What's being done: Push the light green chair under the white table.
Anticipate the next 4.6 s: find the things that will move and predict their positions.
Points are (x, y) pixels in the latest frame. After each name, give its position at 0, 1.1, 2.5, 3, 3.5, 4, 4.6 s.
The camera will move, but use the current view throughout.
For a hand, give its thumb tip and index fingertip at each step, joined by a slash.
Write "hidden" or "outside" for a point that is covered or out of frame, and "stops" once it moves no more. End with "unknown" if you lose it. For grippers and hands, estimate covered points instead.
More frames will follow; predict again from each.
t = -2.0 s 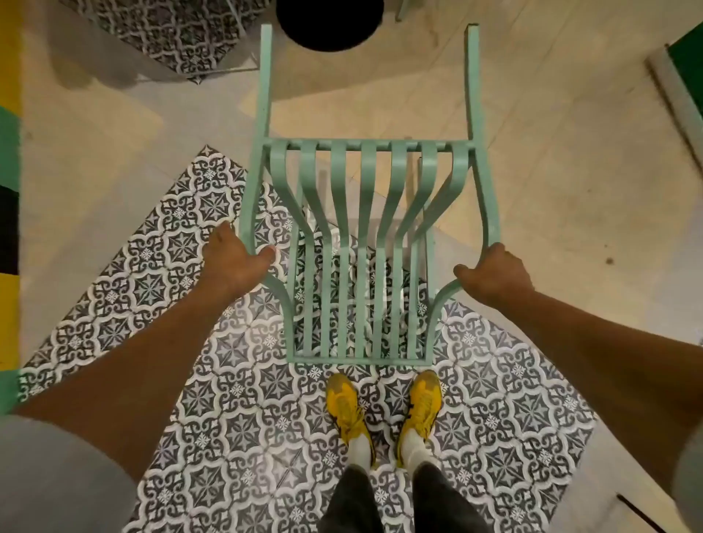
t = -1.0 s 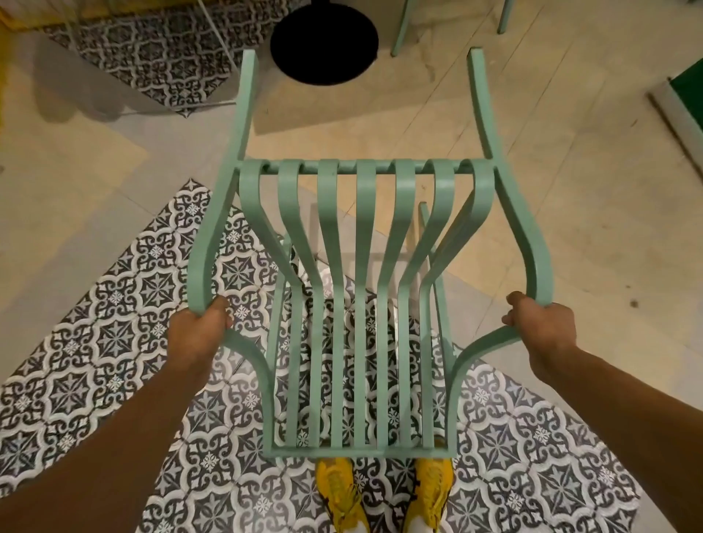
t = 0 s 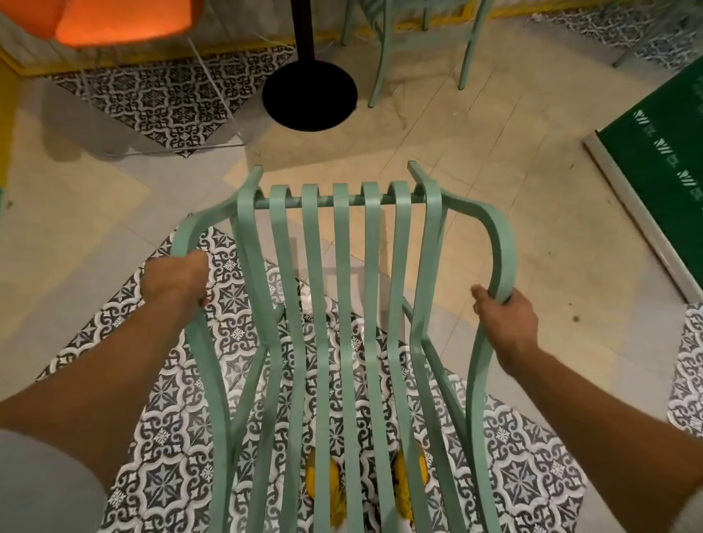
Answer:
light green slatted chair: (346, 335) (348, 343) (352, 352) (351, 337) (352, 315) (347, 305) (350, 265)
left hand: (196, 261)/(190, 274) (229, 358)/(229, 368) (223, 366)/(208, 365) (216, 376)/(204, 344) (217, 362)/(209, 333) (301, 411)/(271, 352) (287, 347)/(276, 320)
right hand: (476, 287)/(482, 296) (463, 335)/(471, 354) (480, 355)/(494, 362) (476, 358)/(499, 337) (473, 332)/(487, 329) (423, 386)/(446, 370) (429, 343)/(447, 319)

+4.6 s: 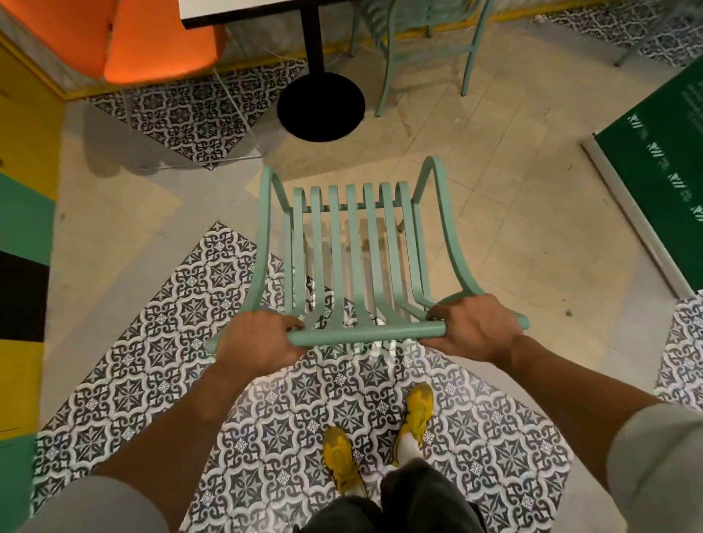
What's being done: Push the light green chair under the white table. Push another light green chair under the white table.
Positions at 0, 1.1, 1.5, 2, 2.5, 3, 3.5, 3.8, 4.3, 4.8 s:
light green slatted chair: (357, 280) (353, 199) (344, 167) (344, 141) (343, 120) (335, 105) (334, 100) (336, 88) (373, 55) (373, 55)
left hand: (312, 341)/(303, 321) (319, 218)/(312, 210) (313, 168)/(302, 169) (309, 131)/(302, 135) (306, 101)/(303, 105) (303, 86)/(298, 89) (307, 81)/(297, 84) (355, 52)/(337, 38) (500, 21)/(477, 16) (575, 3)/(527, 18)
right hand: (413, 338)/(431, 319) (407, 201)/(423, 198) (391, 157)/(410, 160) (388, 118)/(412, 123) (385, 90)/(405, 94) (376, 65)/(393, 74) (375, 63)/(393, 70) (410, 57)/(428, 35) (534, 70)/(547, 70) (642, 22)/(646, 20)

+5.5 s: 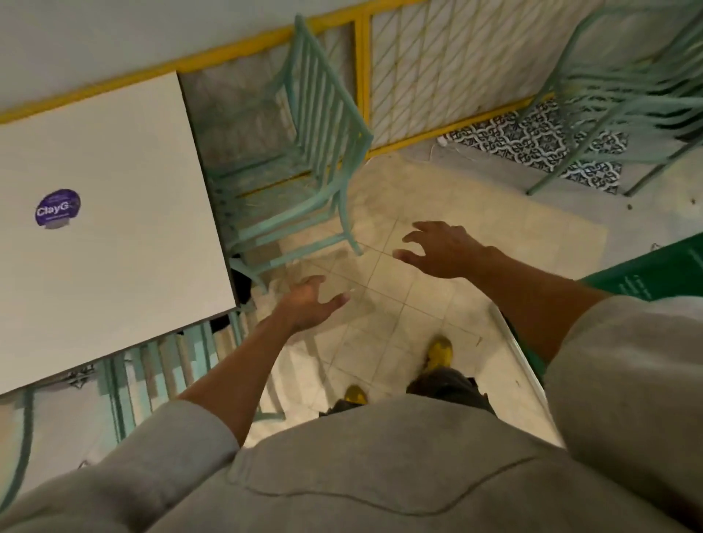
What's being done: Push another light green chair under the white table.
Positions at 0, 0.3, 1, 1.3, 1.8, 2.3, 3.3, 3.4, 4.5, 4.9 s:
light green slatted chair: (297, 176) (297, 176) (297, 176) (296, 144) (301, 147) (299, 135) (302, 123) (304, 121) (130, 288) (130, 288)
left hand: (349, 293)/(322, 279) (365, 205)/(337, 201) (378, 99)/(348, 105) (374, 106)/(349, 119) (353, 106)/(340, 121) (356, 116)/(347, 119) (356, 89)/(333, 126) (358, 90)/(334, 136) (414, 306)/(417, 359) (355, 446)/(365, 481)
right hand: (393, 252)/(403, 237) (397, 154)/(399, 145) (362, 64)/(345, 53) (349, 61)/(320, 52) (327, 59)/(306, 66) (329, 57)/(317, 72) (344, 61)/(310, 79) (345, 69)/(310, 90) (370, 297)/(329, 318) (317, 410)/(282, 419)

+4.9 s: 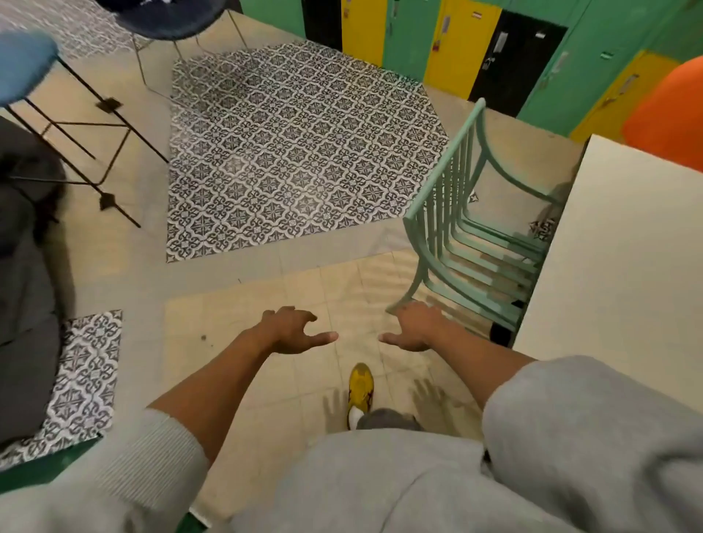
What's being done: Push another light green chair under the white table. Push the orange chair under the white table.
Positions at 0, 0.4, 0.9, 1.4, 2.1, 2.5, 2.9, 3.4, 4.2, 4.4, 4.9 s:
light green slatted chair: (461, 236) (461, 236) (461, 236) (472, 200) (464, 208) (462, 216) (461, 219) (463, 225) (589, 138) stops
left hand: (336, 333)/(312, 317) (347, 201)/(330, 194) (401, 105)/(412, 97) (445, 135)/(474, 136) (457, 121)/(460, 134) (450, 128)/(454, 138) (454, 121)/(457, 131) (443, 125)/(461, 134) (508, 11)/(544, 21) outside outside
right hand: (378, 334)/(395, 309) (372, 196)/(384, 184) (416, 167)/(452, 172) (426, 186)/(437, 197) (411, 185)/(420, 196) (406, 192)/(414, 204) (405, 190)/(415, 201) (409, 178)/(423, 197) (529, 35)/(546, 59) outside/(602, 2) outside

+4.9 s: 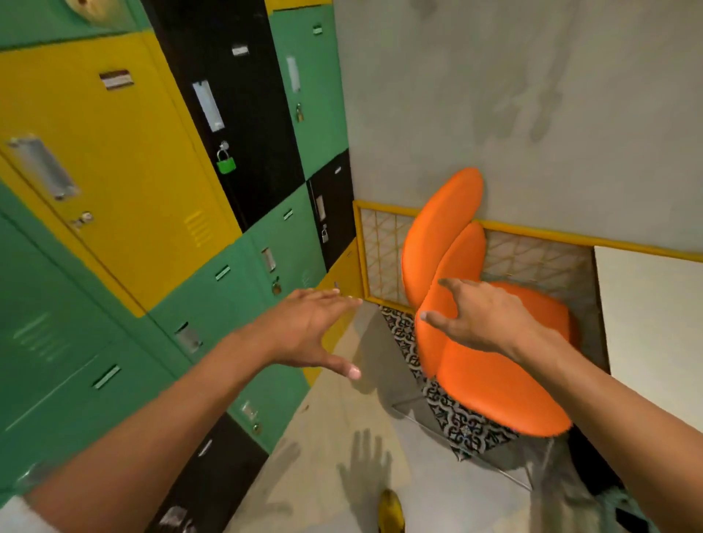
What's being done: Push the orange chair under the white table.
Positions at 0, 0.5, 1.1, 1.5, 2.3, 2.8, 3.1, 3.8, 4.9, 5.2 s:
orange padded chair: (461, 308) (461, 308) (461, 308) (462, 297) (464, 293) (466, 282) (469, 281) (482, 269) (481, 249) (478, 240)
left hand: (358, 373)/(361, 293) (351, 230)/(376, 193) (399, 198)/(445, 187) (427, 188)/(465, 191) (432, 190)/(457, 201) (432, 190)/(450, 191) (438, 193)/(456, 196) (454, 194)/(471, 194) (460, 196)/(482, 198) (463, 196)/(481, 197)
right hand: (417, 309)/(439, 273) (401, 232)/(426, 230) (411, 209)/(435, 227) (425, 207)/(445, 227) (434, 209)/(426, 238) (439, 214)/(429, 243) (445, 222)/(431, 247) (466, 221)/(452, 250) (475, 220)/(473, 251) (473, 216)/(463, 250)

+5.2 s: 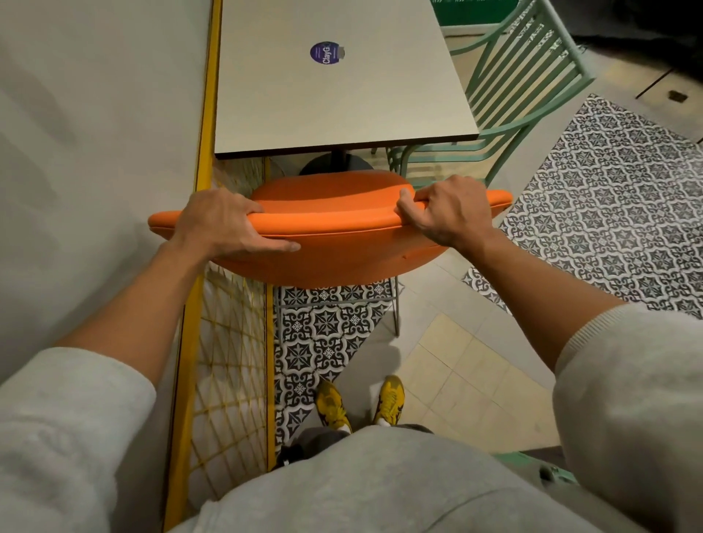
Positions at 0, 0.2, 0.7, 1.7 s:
orange padded chair: (333, 231) (333, 229) (330, 229) (390, 230)
left hand: (295, 244)/(257, 228) (292, 242)/(257, 226) (291, 242)/(254, 225) (520, 252)/(499, 185)
right hand: (399, 190)/(426, 213) (398, 188)/(426, 211) (395, 189)/(418, 212) (538, 261)/(566, 228)

